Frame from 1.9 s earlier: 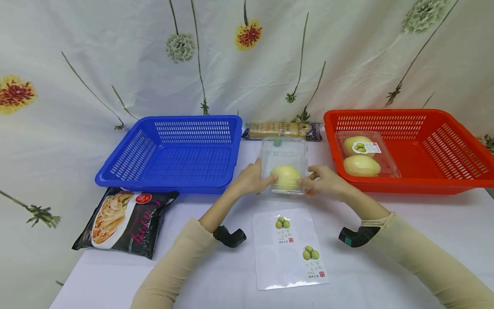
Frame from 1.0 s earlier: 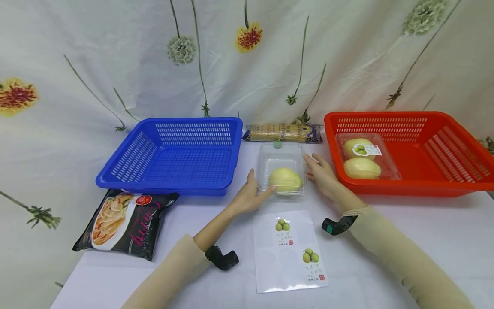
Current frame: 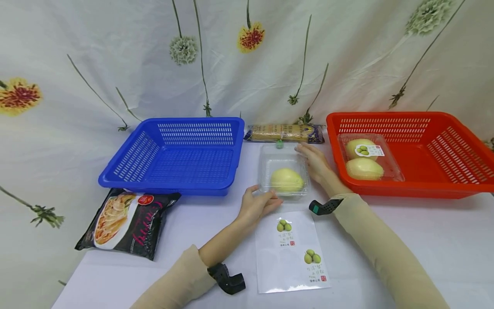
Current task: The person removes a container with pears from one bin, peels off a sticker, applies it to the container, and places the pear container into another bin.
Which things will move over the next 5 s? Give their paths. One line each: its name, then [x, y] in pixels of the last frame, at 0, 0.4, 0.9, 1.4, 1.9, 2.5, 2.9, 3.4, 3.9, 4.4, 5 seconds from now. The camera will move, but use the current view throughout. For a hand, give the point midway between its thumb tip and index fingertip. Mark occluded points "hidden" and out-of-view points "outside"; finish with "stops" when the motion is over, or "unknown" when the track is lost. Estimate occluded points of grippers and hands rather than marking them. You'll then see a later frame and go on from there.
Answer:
white sticker backing sheet: [290, 252] [290, 252] [290, 252] [290, 252] [290, 252] [290, 252] [291, 252] [291, 245] [290, 234] [291, 233] [295, 235]
pear label sticker: [286, 233] [286, 233] [286, 233] [286, 233] [286, 233] [286, 233] [286, 233] [286, 233] [286, 233] [293, 222] [293, 221]
left hand: [256, 188] [253, 181] [244, 169] [255, 165] [261, 175] [271, 222] [270, 224] [274, 210] [276, 197] [281, 196] [280, 195]
right hand: [290, 145] [297, 148] [304, 162] [309, 176] [315, 180] [292, 213] [286, 216] [283, 215] [290, 201] [285, 204] [289, 206]

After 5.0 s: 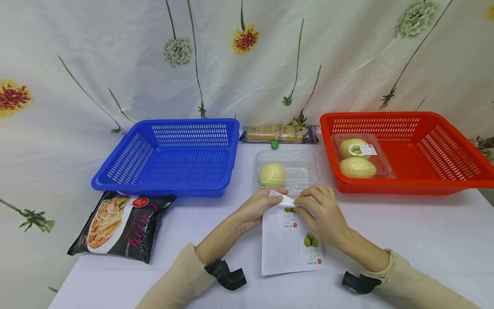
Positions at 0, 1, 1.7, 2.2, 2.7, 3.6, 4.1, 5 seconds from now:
pear label sticker: [290, 217] [290, 219] [289, 220] [290, 215] [298, 196] [288, 166] [283, 159] [287, 165]
left hand: [276, 195] [273, 194] [270, 200] [266, 202] [263, 202] [270, 167] [268, 158] [274, 168]
right hand: [285, 205] [286, 208] [288, 214] [292, 210] [296, 190] [285, 155] [281, 162] [281, 170]

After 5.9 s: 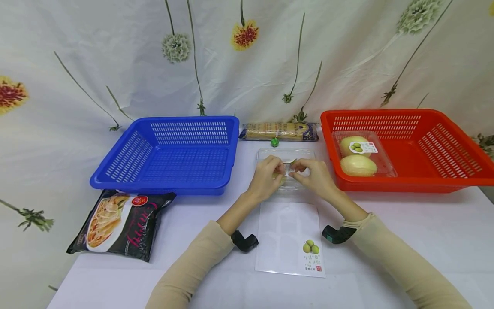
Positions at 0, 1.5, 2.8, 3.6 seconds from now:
left hand: [272, 172] [273, 163] [266, 156] [255, 161]
right hand: [281, 171] [278, 164] [293, 193] [287, 189]

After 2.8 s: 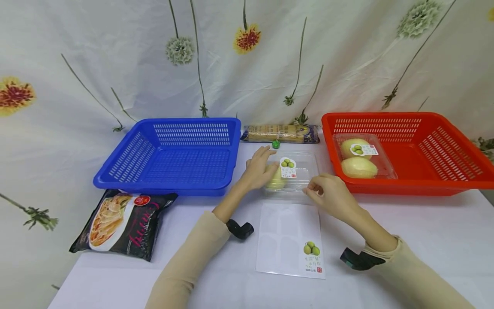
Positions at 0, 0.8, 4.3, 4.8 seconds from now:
clear plastic container with one pear: [287, 173] [286, 174] [422, 154] [419, 159]
left hand: [267, 158] [257, 162] [400, 153] [405, 157]

